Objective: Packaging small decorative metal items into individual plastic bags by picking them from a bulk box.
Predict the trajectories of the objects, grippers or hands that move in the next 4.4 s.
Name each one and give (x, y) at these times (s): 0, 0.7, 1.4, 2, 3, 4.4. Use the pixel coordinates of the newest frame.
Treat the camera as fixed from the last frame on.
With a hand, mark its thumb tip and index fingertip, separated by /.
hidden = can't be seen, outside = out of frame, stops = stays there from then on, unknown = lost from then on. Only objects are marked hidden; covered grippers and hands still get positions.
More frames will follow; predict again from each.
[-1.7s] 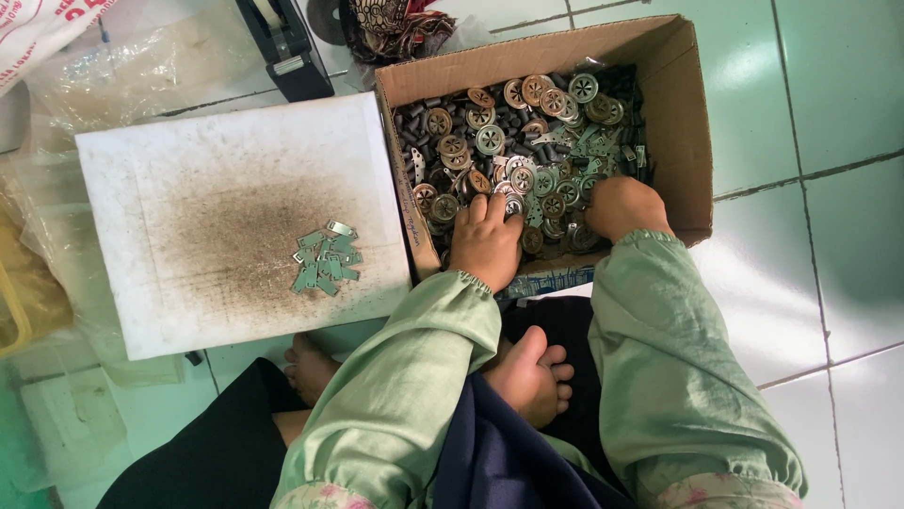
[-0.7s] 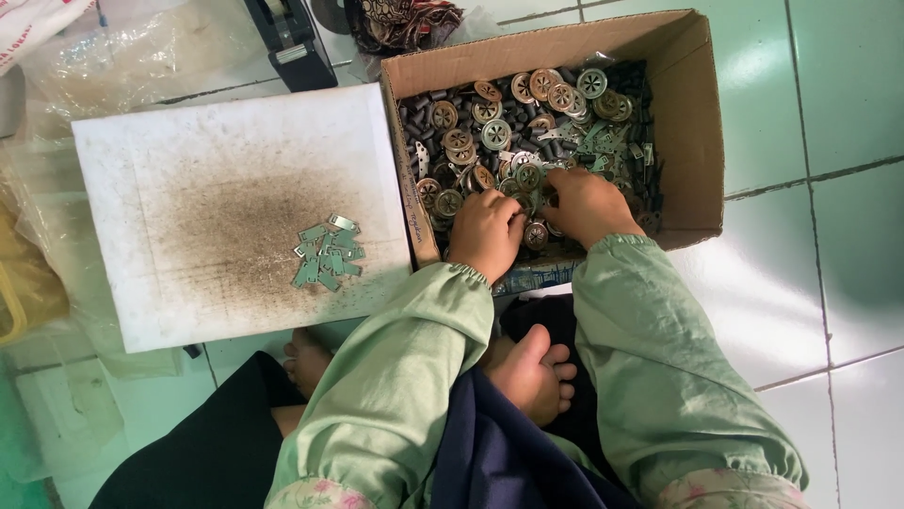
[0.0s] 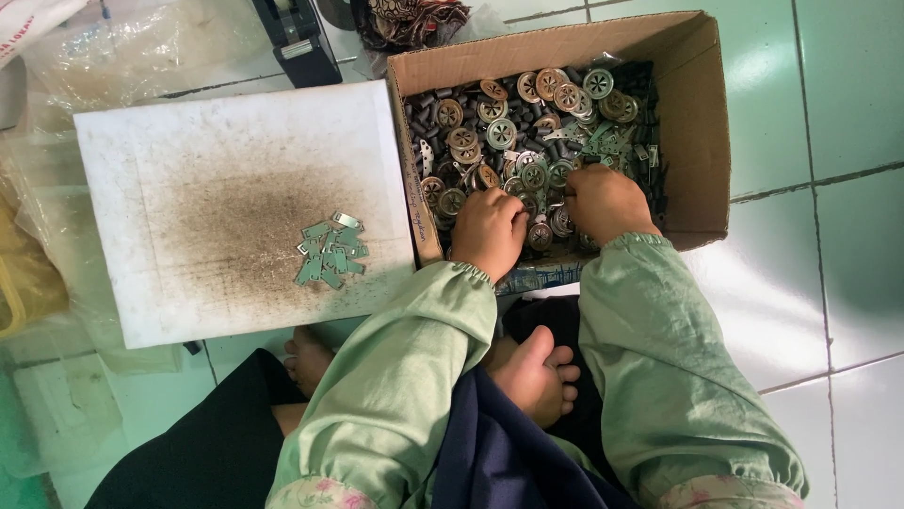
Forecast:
left hand: (522, 214)/(517, 215) (526, 217)/(520, 217) (518, 272)/(515, 275) (277, 270)/(276, 247) (279, 262)/(276, 267) (514, 353)/(507, 339)
right hand: (576, 196)/(573, 192) (565, 198)/(557, 188) (586, 210)/(584, 199) (349, 260)/(346, 247) (377, 233)/(369, 222) (616, 250)/(615, 229)

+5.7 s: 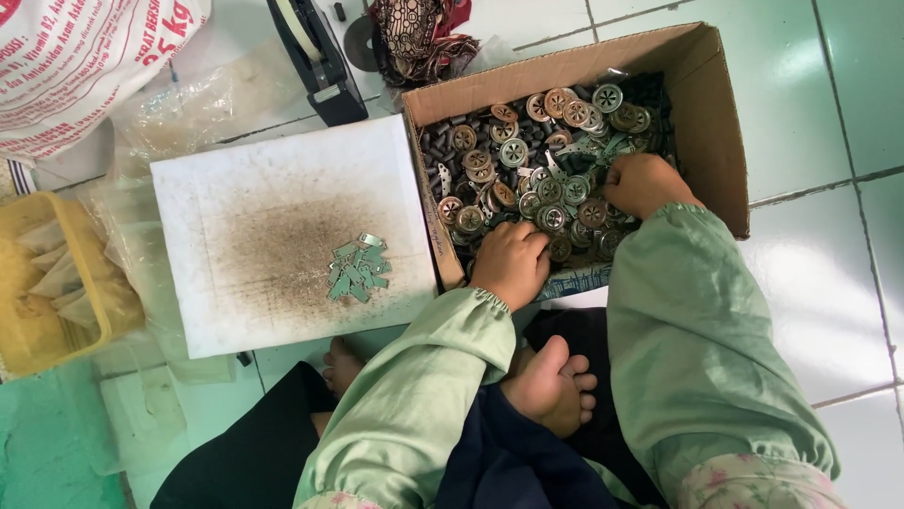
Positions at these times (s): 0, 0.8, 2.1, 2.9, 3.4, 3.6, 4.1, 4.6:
small clear plastic bag: hidden hidden hidden hidden hidden (216, 209) (184, 253) (186, 318)
left hand: (547, 251)/(541, 249) (541, 230)/(543, 226) (354, 270)/(360, 258) (274, 380)/(269, 380) (143, 311)/(169, 288) (151, 303)/(175, 280) (176, 284)/(203, 266) (203, 297)/(219, 290)
right hand: (610, 185)/(615, 186) (564, 230)/(556, 220) (385, 257)/(380, 246) (278, 381)/(276, 386) (195, 231)/(178, 215) (207, 190)/(195, 165) (180, 227)/(176, 219) (158, 328)/(132, 336)

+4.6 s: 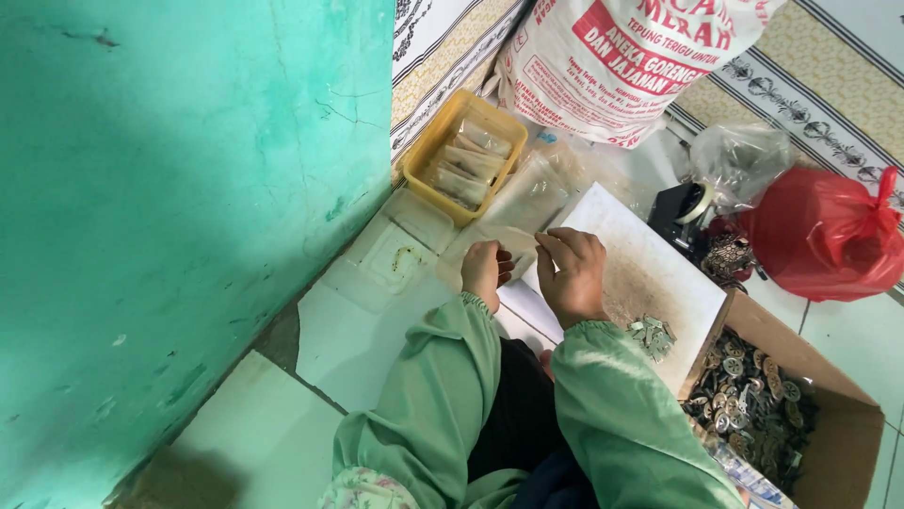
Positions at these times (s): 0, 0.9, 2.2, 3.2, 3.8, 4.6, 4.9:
small clear plastic bag: (506, 247) (579, 353) (667, 432) (637, 429) (625, 427) (625, 434) (642, 431)
left hand: (496, 243)/(500, 249) (565, 315)/(542, 284) (634, 429)/(639, 420) (641, 413)/(641, 408) (631, 408)/(642, 406) (626, 413)/(627, 411) (633, 423)/(655, 415)
right hand: (539, 245)/(536, 235) (601, 435)/(598, 436) (702, 459)/(714, 462) (657, 446)/(664, 443) (635, 424)/(645, 420) (651, 437)/(644, 435) (664, 433)/(665, 423)

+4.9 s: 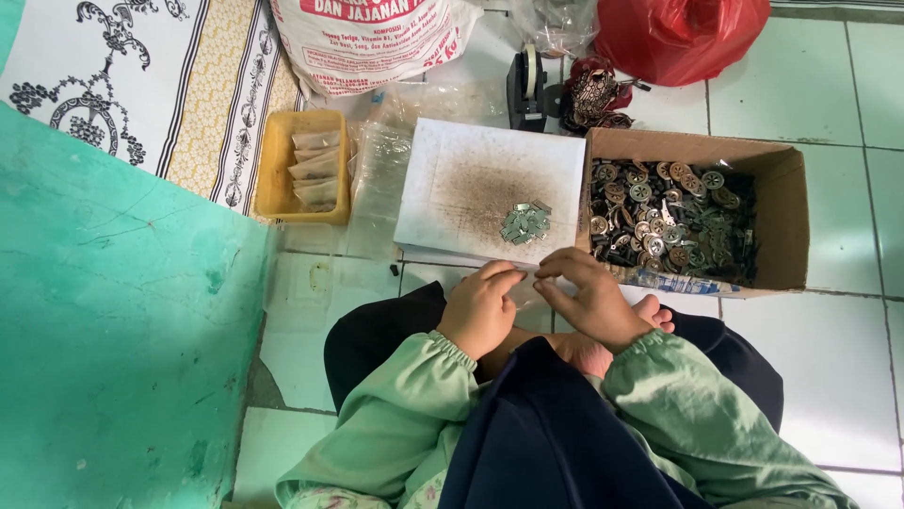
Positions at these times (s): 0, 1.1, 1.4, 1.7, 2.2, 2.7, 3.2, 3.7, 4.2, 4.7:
small flat metal plate: hidden (524, 228) (522, 229) (518, 279) hidden hidden hidden hidden hidden hidden
small flat metal plate: hidden hidden hidden hidden hidden hidden (513, 228) (507, 226) (505, 226) (527, 267)
left hand: (503, 295)/(521, 276) (492, 310)/(513, 288) (493, 298)/(513, 274) (507, 291)/(524, 271) (496, 298)/(516, 274) (488, 304)/(507, 278) (488, 303)/(507, 277) (488, 304)/(508, 279) (490, 304)/(508, 278) (498, 289)/(514, 268)
right hand: (540, 285)/(536, 276) (525, 231)/(525, 229) (530, 232)/(527, 231) (529, 283)/(522, 279) (543, 221)/(539, 213) (529, 222)/(531, 211) (534, 220)/(529, 214) (511, 230)/(511, 217) (510, 227)/(509, 221) (539, 275)/(532, 262)

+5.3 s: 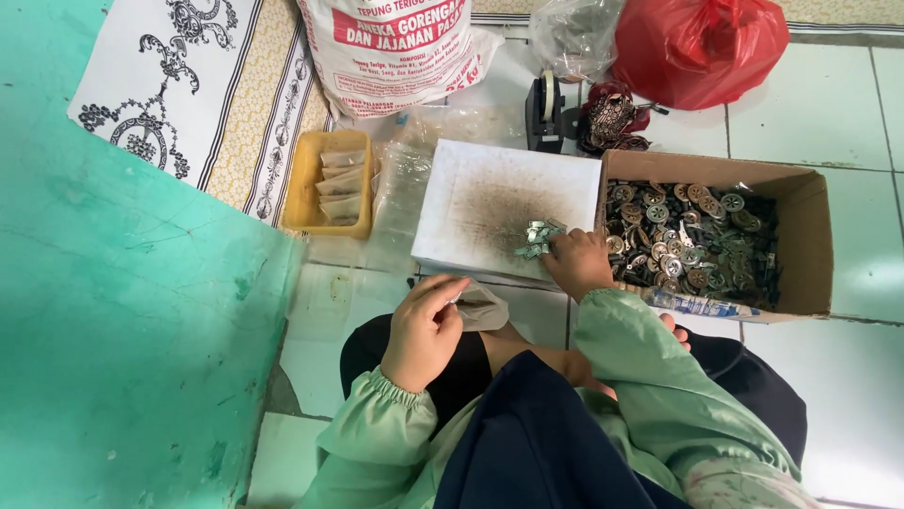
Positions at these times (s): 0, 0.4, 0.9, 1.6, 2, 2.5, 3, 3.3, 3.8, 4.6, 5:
small clear plastic bag: (482, 307) (480, 310) (495, 304) (487, 314) (487, 312) (491, 318) (496, 324) (497, 324) (501, 309) (485, 311) (481, 316)
small flat metal plate: hidden (546, 248) (500, 290) hidden hidden hidden hidden hidden hidden hidden hidden
small flat metal plate: hidden hidden hidden hidden hidden hidden (549, 241) (550, 236) (505, 283) hidden hidden
left hand: (449, 309)/(469, 279) (452, 311)/(470, 281) (472, 303)/(492, 274) (459, 312)/(478, 284) (458, 311)/(480, 283) (463, 316)/(484, 288) (468, 323)/(490, 294) (468, 324)/(492, 296) (475, 307)/(493, 283) (460, 312)/(479, 286) (459, 313)/(478, 288)
right hand: (546, 255)/(552, 244) (549, 254)/(551, 250) (507, 294)/(506, 290) (566, 232)/(561, 225) (557, 239)/(557, 227) (559, 239)/(563, 231) (555, 237)/(558, 231) (563, 233)/(561, 227) (519, 288)/(515, 279) (541, 246)/(550, 231) (543, 248)/(543, 233)

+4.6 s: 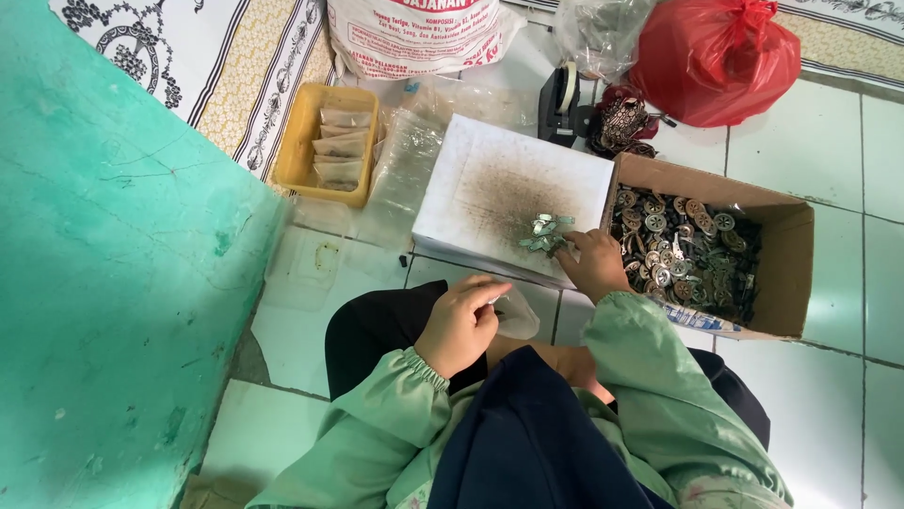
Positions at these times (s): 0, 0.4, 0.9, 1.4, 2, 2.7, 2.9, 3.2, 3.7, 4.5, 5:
small clear plastic bag: (514, 312) (510, 317) (513, 316) (520, 320) (518, 302) (494, 305) (495, 305) (502, 301) (504, 300) (484, 304) (486, 307)
small flat metal plate: (557, 247) (556, 250) (561, 257) (560, 259) (525, 275) hidden hidden hidden hidden hidden hidden
left hand: (487, 309)/(512, 286) (486, 311)/(510, 288) (488, 310)/(513, 287) (494, 315)/(519, 292) (490, 298)/(512, 278) (463, 304)/(489, 278) (464, 304)/(490, 277) (474, 298)/(496, 273) (468, 298)/(497, 270) (456, 301)/(477, 275) (457, 303)/(478, 278)
right hand: (559, 253)/(568, 239) (559, 255)/(560, 240) (567, 263)/(570, 258) (563, 265)/(565, 258) (533, 275)/(535, 271) (546, 250)/(547, 242) (547, 251)/(548, 245) (547, 253)/(549, 246) (558, 250)/(557, 244) (530, 254)/(528, 246) (530, 253)/(532, 246)

